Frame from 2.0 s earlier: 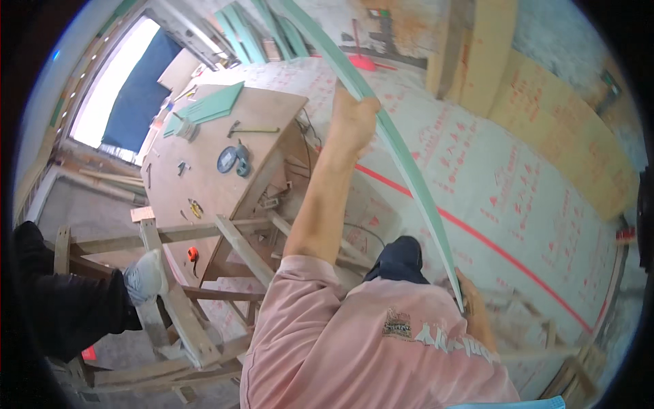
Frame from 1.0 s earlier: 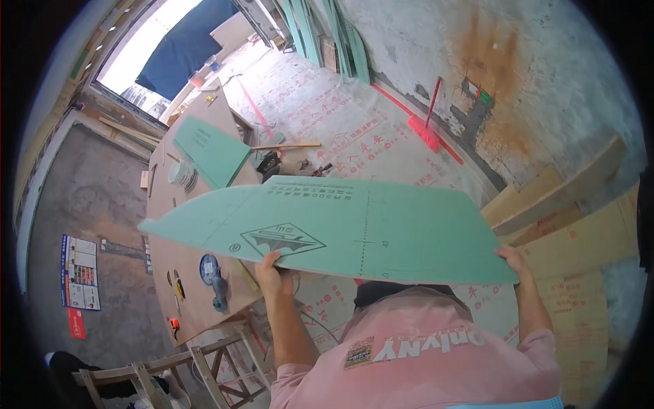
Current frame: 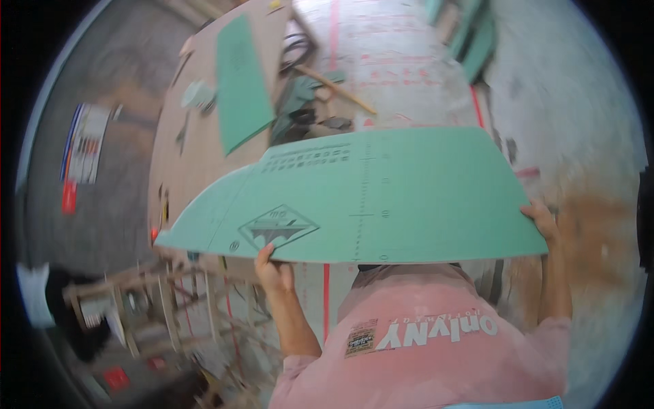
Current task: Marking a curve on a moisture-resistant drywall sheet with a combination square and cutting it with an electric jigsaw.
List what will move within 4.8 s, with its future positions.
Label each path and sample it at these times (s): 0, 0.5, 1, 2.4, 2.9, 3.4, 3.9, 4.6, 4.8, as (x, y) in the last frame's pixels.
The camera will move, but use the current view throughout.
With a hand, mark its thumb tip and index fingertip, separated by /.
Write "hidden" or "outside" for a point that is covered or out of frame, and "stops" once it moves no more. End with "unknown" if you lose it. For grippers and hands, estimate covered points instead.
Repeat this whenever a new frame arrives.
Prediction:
green drywall sheet with curved cut: (368, 199) (355, 191) (331, 200) (300, 190) (311, 199) (292, 204) (288, 202) (286, 202) (298, 200)
left hand: (272, 245)/(269, 230) (316, 272)/(305, 262) (326, 277)/(321, 271) (278, 250)/(288, 245) (284, 277)/(290, 270) (284, 288)/(291, 282) (275, 281)/(284, 278) (260, 152)/(253, 156) (261, 136)/(268, 142)
right hand: (521, 209)/(514, 201) (509, 108)/(494, 101) (453, 111)/(442, 98) (425, 148)/(425, 148) (417, 160)/(416, 157) (373, 149)/(377, 148) (374, 152)/(376, 150) (376, 159)/(378, 158) (382, 164)/(388, 162)

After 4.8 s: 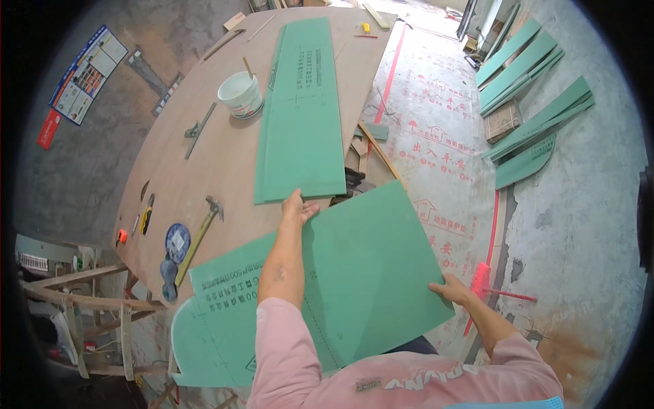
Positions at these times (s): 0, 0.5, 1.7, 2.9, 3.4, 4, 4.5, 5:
green drywall sheet with curved cut: (322, 286) (327, 266) (296, 271) (345, 269) (329, 281) (296, 339) (296, 351) (272, 350)
stack of long green drywall strips: (302, 104) (313, 94) (319, 80) stops
claw hammer with yellow handle: (199, 239) (199, 239) (199, 239) (190, 246) (190, 208) (189, 203) (209, 175) (213, 170)
blue ink line reel: (175, 254) (175, 254) (175, 254) (171, 254) (173, 208) (180, 187) (201, 155) (205, 146)
left hand: (296, 189)/(299, 197) (314, 172)/(318, 173) (296, 383)/(300, 381) (320, 316)/(328, 328) (288, 300)/(282, 309) (275, 336)/(256, 333) (283, 390)/(288, 385) (250, 362)/(257, 359)
right hand: (431, 284)/(432, 278) (432, 286)/(433, 281) (396, 220)/(397, 216) (482, 269)/(478, 264) (459, 307)/(459, 300) (399, 376)/(394, 375) outside (374, 366)/(380, 357)

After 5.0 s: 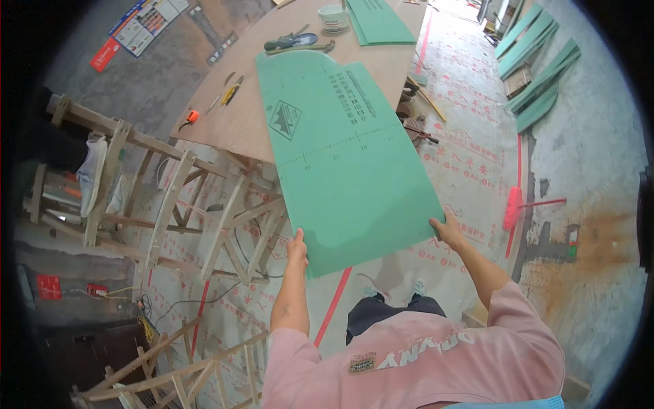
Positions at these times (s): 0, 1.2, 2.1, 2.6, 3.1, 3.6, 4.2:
left hand: (298, 228)/(303, 234) (321, 283)/(326, 285) (295, 334)/(292, 331) (302, 371)/(300, 367) (354, 382)/(349, 374) (349, 393)/(344, 389) outside
right hand: (431, 219)/(434, 216) (452, 238)/(450, 240) (438, 324)/(440, 323) (442, 363)/(441, 366) (446, 339)/(444, 338) (460, 350)/(459, 354) (397, 319)/(399, 316)

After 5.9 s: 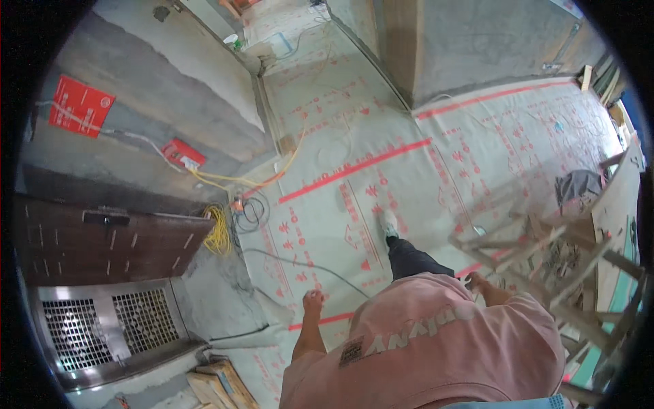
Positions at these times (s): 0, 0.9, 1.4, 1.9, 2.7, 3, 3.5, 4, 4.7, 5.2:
left hand: (324, 289)/(324, 287) (267, 114)/(268, 117) (246, 79)/(246, 82) (246, 48)/(245, 51) (263, 4)/(263, 6) outside outside outside outside outside
right hand: (467, 284)/(467, 282) (369, 95)/(372, 96) (310, 28)/(312, 30) (310, 13)/(313, 15) outside outside outside outside outside outside

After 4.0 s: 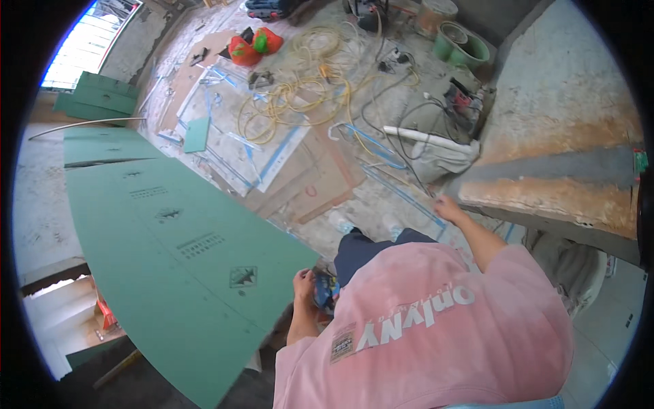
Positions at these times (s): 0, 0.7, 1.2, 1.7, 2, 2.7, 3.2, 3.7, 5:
left hand: (312, 269)/(311, 267) (274, 240)/(274, 240) (273, 226)/(274, 226) (271, 214)/(272, 215) (291, 197)/(292, 197) (326, 212)/(322, 209) (315, 230)/(313, 228) (307, 211)/(306, 211) (486, 251)/(485, 246)
right hand: (436, 206)/(436, 206) (408, 189)/(410, 191) (404, 170)/(404, 174) (421, 235)/(421, 240) (427, 263)/(426, 267) (452, 263)/(449, 263) (452, 252)/(449, 253) (440, 254)/(438, 255) (444, 320)/(441, 319)

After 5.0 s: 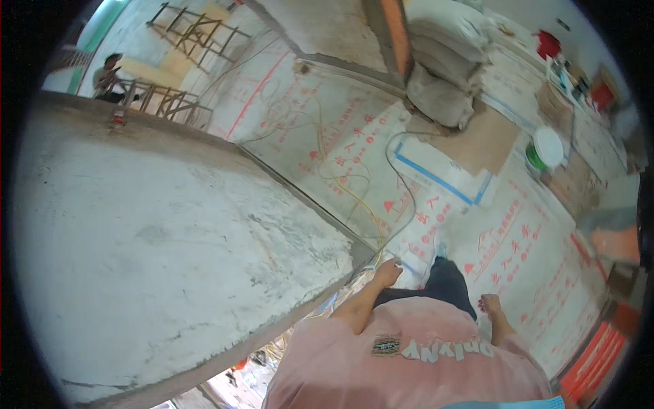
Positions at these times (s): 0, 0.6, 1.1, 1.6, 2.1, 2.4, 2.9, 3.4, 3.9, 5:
left hand: (398, 267)/(396, 262) (341, 195)/(342, 196) (285, 113)/(286, 115) (264, 111)/(267, 117) (227, 97)/(229, 100) (214, 98)/(215, 101) (210, 99)/(212, 101) (213, 117)/(215, 116) (176, 172)/(178, 172) (149, 248)/(151, 249)
right hand: (482, 296)/(480, 299) (478, 176)/(479, 180) (382, 73)/(384, 76) (311, 44)/(313, 46) (293, 48)/(296, 50) (276, 48)/(277, 49) (246, 53)/(248, 52) (203, 83)/(205, 82) (180, 128)/(181, 127) (129, 222)/(131, 223)

